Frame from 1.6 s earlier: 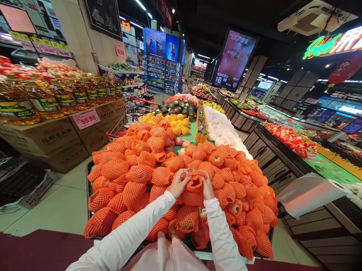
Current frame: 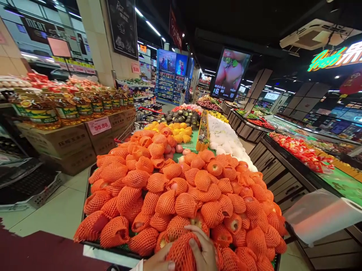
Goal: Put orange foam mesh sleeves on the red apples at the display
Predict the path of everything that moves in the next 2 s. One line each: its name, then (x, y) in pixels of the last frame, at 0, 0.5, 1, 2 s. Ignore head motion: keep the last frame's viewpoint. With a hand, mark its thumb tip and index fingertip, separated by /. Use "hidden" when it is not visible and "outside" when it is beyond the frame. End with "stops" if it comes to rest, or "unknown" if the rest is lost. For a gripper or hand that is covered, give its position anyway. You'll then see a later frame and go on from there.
red apple in orange foam mesh sleeve: (184, 254) (189, 255) outside (180, 241)
left hand: (172, 266)/(191, 242) (177, 236)/(194, 241) (206, 252)/(215, 253) (166, 249)/(163, 244)
right hand: (191, 238)/(183, 234) (203, 229)/(202, 243) outside/(219, 245) (171, 264)/(189, 220)

